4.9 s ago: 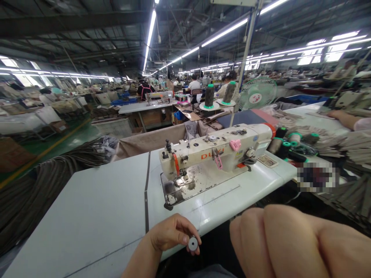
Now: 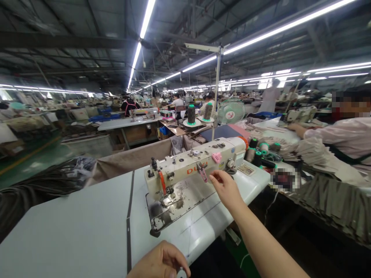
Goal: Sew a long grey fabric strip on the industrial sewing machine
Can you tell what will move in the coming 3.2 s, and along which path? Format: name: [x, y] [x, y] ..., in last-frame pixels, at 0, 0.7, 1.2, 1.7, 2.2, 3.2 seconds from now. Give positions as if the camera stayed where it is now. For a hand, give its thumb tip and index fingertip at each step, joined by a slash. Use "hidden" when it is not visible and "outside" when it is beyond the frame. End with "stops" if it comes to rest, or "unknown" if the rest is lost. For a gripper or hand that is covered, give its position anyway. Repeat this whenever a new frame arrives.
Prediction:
small round metal bobbin: [182, 274] hidden hidden outside [167, 265] [167, 226]
pink-handled thread snips: [202, 172] [211, 168] [202, 158] [199, 157] [182, 250] [196, 229]
left hand: [175, 275]/[188, 270] [176, 270]/[189, 269] [180, 270]/[187, 266] outside/[189, 274] [164, 263]/[174, 256] [165, 225]/[166, 222]
right hand: [209, 176]/[209, 178] [214, 169]/[214, 175] [204, 160]/[207, 163] [202, 159]/[204, 162] [177, 250]/[188, 267] [200, 227]/[204, 231]

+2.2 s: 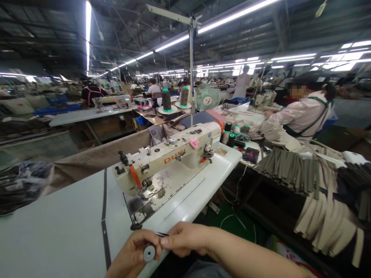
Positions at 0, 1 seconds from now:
small round metal bobbin: [150, 253] [148, 217]
pink-handled thread snips: [164, 236] [179, 212]
left hand: [145, 253]/[156, 243] [144, 217]/[147, 213]
right hand: [157, 238]/[170, 249] [182, 210]/[187, 212]

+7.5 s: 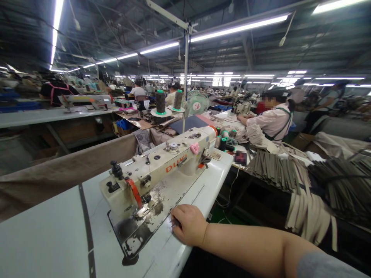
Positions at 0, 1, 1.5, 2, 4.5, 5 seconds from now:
pink-handled thread snips: [174, 222] [175, 221] [174, 220] outside hidden hidden
long grey fabric strip: [89, 236] [89, 236] [89, 236] [115, 270] outside outside
right hand: [176, 226]/[173, 222] [177, 224]/[174, 221] [175, 223]/[173, 220] outside unknown

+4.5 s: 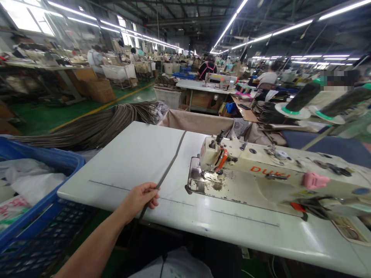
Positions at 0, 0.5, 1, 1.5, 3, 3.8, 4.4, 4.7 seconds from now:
pink-handled thread snips: hidden hidden hidden hidden [200, 189] [195, 187] [179, 206] [171, 204]
long grey fabric strip: [167, 171] [165, 173] [163, 173] [163, 174] [165, 172] [167, 173] [174, 178] [176, 180]
left hand: [160, 191]/[158, 189] [158, 188]/[157, 188] [157, 188]/[155, 188] [153, 194]/[158, 186] [158, 193]/[159, 186] [158, 195]/[160, 189] [170, 206]/[172, 193] [171, 208]/[174, 196]

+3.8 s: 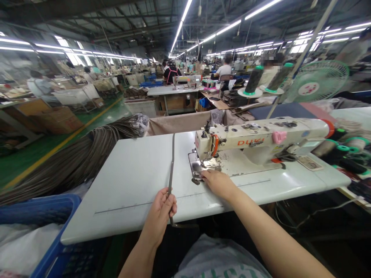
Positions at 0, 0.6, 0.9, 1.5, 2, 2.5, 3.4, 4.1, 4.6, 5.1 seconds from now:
pink-handled thread snips: [202, 175] [198, 192] [191, 194] [195, 190] [191, 195] [229, 176] [245, 172] stops
long grey fabric strip: [171, 176] [178, 178] [180, 179] [173, 180] [178, 181] [177, 182] [199, 173] [205, 173] [204, 176] [206, 174]
left hand: [174, 193]/[172, 190] [188, 197]/[184, 189] [190, 198]/[187, 190] [177, 197]/[176, 195] [182, 199]/[186, 202] [184, 198]/[184, 196] [205, 190]/[205, 183] [168, 184]/[169, 172] [200, 185]/[200, 171] [201, 178]/[198, 166]
right hand: [203, 179]/[203, 179] [195, 194]/[199, 198] [192, 196]/[194, 198] [192, 192]/[195, 197] [190, 196]/[193, 198] [227, 178]/[230, 176] [210, 201]/[199, 198] [210, 189]/[204, 180] [209, 187]/[204, 180] [208, 182]/[204, 176]

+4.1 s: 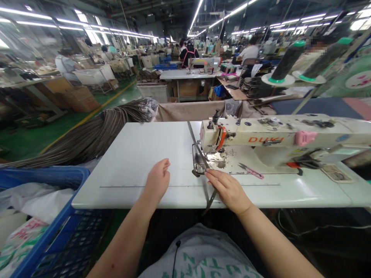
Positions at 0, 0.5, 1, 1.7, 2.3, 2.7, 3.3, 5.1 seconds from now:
long grey fabric strip: [206, 166] [205, 169] [208, 167] [207, 166] [207, 166] [207, 167] [208, 169] [211, 175]
left hand: [168, 171]/[170, 160] [200, 177]/[202, 163] [202, 170]/[201, 158] [203, 168]/[205, 159] [201, 168]/[205, 160] [198, 170]/[206, 163] [197, 171]/[206, 164] unknown
right hand: [210, 183]/[204, 174] [209, 181]/[205, 173] [209, 176]/[206, 169] [208, 177]/[205, 168] [208, 179]/[204, 172] [208, 178]/[205, 170] [209, 177]/[205, 168] [216, 177]/[211, 170]

